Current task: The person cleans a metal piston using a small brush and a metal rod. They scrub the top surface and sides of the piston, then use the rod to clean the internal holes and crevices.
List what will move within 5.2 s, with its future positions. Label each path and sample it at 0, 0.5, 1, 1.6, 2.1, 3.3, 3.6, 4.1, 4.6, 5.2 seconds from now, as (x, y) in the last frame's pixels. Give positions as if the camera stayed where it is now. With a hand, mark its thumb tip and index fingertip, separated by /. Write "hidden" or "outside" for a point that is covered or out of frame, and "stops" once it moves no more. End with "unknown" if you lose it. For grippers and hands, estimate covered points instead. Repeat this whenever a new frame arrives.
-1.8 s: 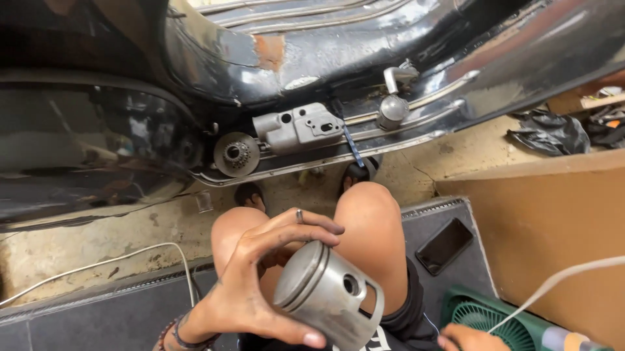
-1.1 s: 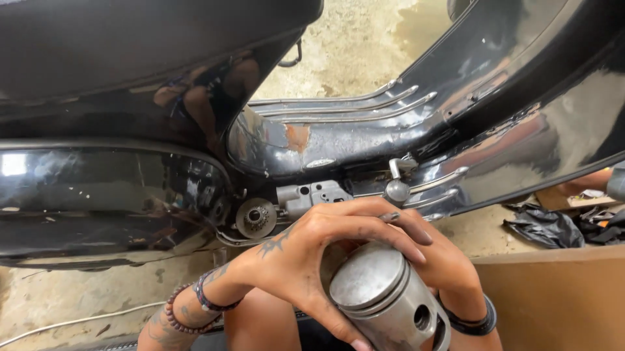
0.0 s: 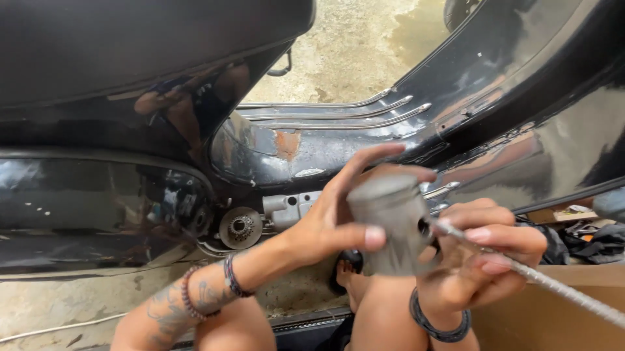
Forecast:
metal piston: (393, 224) (402, 237) (367, 263) (367, 255) (368, 264) (368, 266) (371, 275) (368, 269) (347, 273) (344, 285)
long ridged metal rod: (532, 274) (551, 261) (476, 263) (466, 297) (472, 289) (464, 310) (487, 314) (490, 273) (423, 305) (389, 322)
left hand: (383, 234)/(406, 148) (373, 220)/(402, 169) (345, 248)/(370, 212) (360, 250)/(366, 211) (353, 251)/(366, 209) (352, 253)/(369, 209) (354, 263)/(376, 213) (345, 262)/(369, 212) (317, 264)/(344, 224) (330, 281)/(356, 242)
right hand: (504, 259)/(482, 235) (478, 250)/(475, 243) (431, 265)/(426, 259) (421, 284)/(415, 280) (426, 276)/(422, 275) (408, 292)/(404, 284) (428, 291)/(427, 286) (447, 280)/(434, 276) (396, 303)/(390, 290) (410, 330)/(399, 326)

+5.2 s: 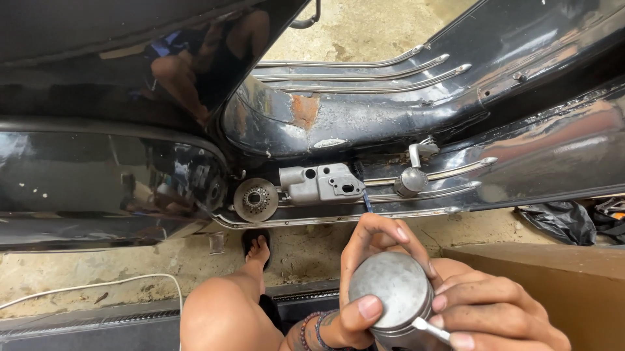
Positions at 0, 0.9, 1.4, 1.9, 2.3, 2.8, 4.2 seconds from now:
metal piston: (393, 300) (389, 299) (387, 268) (386, 251) (395, 263) (394, 263) (390, 265)
long ridged metal rod: (437, 333) (437, 320) (532, 284) (536, 256) (541, 267) (533, 287) (530, 303)
left hand: (379, 299)/(403, 244) (370, 300)/(391, 235) (366, 261)/(385, 196) (353, 257)/(377, 184) (391, 276)/(402, 206) (396, 274)/(404, 203) (389, 275)/(406, 203)
right hand: (465, 347)/(450, 339) (462, 341)/(447, 329) (495, 290)/(465, 280) (485, 256)/(459, 248) (494, 274)/(462, 271) (477, 289)/(450, 287) (470, 295)/(442, 293)

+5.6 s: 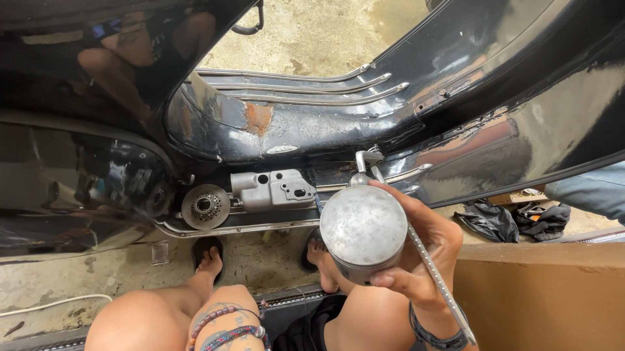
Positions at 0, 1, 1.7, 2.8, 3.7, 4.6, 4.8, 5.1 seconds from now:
metal piston: (364, 232) (347, 219) (284, 220) (300, 229) (289, 226) (288, 237) stops
long ridged metal rod: (426, 258) (401, 246) (404, 260) (402, 270) (382, 274) (359, 297) stops
left hand: (213, 243)/(205, 248) (341, 253)/(344, 170) (267, 238)/(293, 176) (269, 229)/(315, 182) (248, 230)/(298, 182) (245, 246)/(299, 189) stops
right hand: (377, 276)/(381, 188) (341, 259)/(381, 184) (374, 258)/(365, 241) (391, 269)/(368, 256) (344, 266)/(332, 258) (327, 287)/(322, 285) (327, 289)/(320, 285) (325, 280)/(316, 285)

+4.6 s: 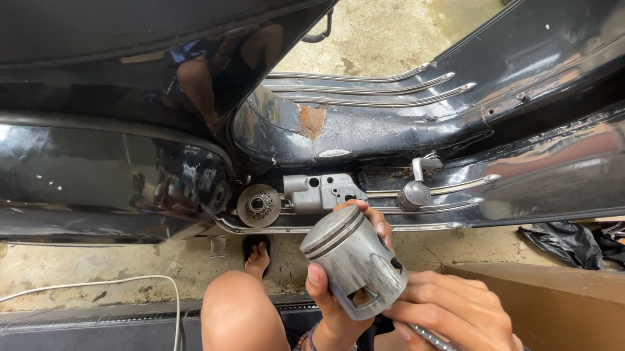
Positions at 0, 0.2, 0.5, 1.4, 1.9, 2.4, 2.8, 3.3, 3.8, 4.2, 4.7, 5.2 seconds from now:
metal piston: (353, 262) (352, 263) (350, 264) (369, 253) (361, 264) (356, 267) (353, 273) (351, 270) (353, 262) (345, 260) (355, 261) (366, 264)
long ridged metal rod: (430, 337) (432, 337) (429, 337) (444, 331) (434, 343) (435, 346) (429, 347) (429, 346) (426, 344) (434, 338) (485, 317) (467, 313)
left hand: (311, 270)/(364, 211) (313, 272)/(362, 213) (309, 273)/(363, 215) (326, 256)/(356, 185) (342, 278)/(357, 196) (337, 279)/(350, 199) (334, 291)/(379, 250) (331, 285)/(369, 242) (333, 278)/(341, 210) (316, 279)/(331, 210) (353, 291)/(357, 192) (351, 290)/(375, 215)
right hand: (395, 322)/(386, 315) (396, 325)/(384, 316) (394, 316)/(381, 316) (398, 305)/(389, 309) (395, 314)/(386, 322) (391, 332)/(376, 325) (392, 320)/(391, 327) (390, 323)/(382, 329) (390, 321)/(377, 320) (398, 305)/(383, 310) (461, 313)/(455, 299) (433, 303)/(435, 288)

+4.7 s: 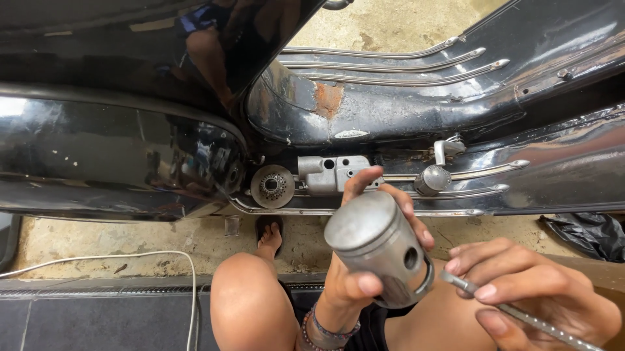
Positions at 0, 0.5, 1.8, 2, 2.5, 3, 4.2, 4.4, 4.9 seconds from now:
metal piston: (378, 249) (390, 253) (377, 265) (386, 264) (391, 266) (366, 264) (389, 269) (367, 262) (386, 270)
long ridged metal rod: (518, 313) (498, 308) (508, 329) (506, 339) (514, 338) (487, 333) (571, 318) (542, 311) (546, 328)
left hand: (377, 280)/(380, 175) (375, 280)/(400, 200) (386, 317)/(385, 223) (398, 315)/(391, 223) (398, 317)/(396, 228) (371, 313)/(378, 223) (359, 281)/(396, 208) (321, 281)/(376, 212) (351, 293)/(416, 224)
right hand: (490, 307)/(485, 293) (460, 296)/(463, 280) (495, 325)/(446, 314) (476, 328)/(434, 319) (499, 330)/(447, 316) (470, 320)/(432, 313) (556, 314)/(494, 292) (516, 304)/(474, 281) (511, 325)/(462, 302)

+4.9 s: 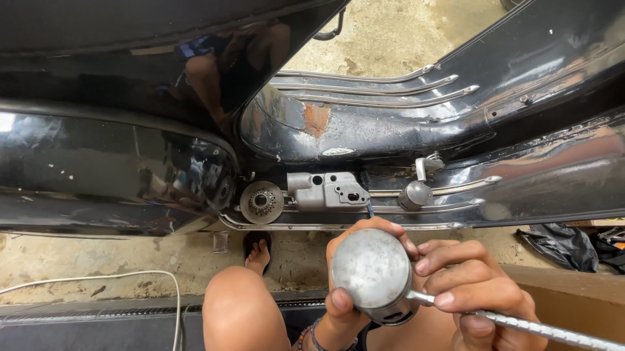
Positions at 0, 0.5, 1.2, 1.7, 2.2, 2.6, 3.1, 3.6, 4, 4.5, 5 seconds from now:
metal piston: (374, 275) (378, 280) (372, 272) (375, 274) (362, 265) (378, 272) (381, 265) (375, 273) (375, 270) (375, 270) (373, 275)
long ridged metal rod: (516, 322) (521, 321) (511, 328) (490, 335) (437, 326) (491, 330) (476, 332) (471, 329) (467, 328) (492, 317) (451, 324)
left hand: (343, 296)/(400, 233) (358, 308)/(403, 244) (358, 300)/(397, 236) (362, 302)/(397, 235) (361, 300)/(374, 226) (344, 284)/(411, 238) (343, 250)/(399, 213) (370, 315)/(400, 236) (370, 313)/(393, 217) (354, 290)/(397, 216) (361, 314)/(402, 231)
right hand: (486, 319)/(443, 303) (492, 319)/(449, 307) (480, 318)/(441, 304) (473, 326)/(440, 313) (445, 323)/(421, 314) (477, 319)/(445, 311) (466, 318)/(435, 313) (467, 316)/(445, 314) (460, 314)/(439, 313) (484, 313)/(453, 297) (458, 321)/(445, 314)

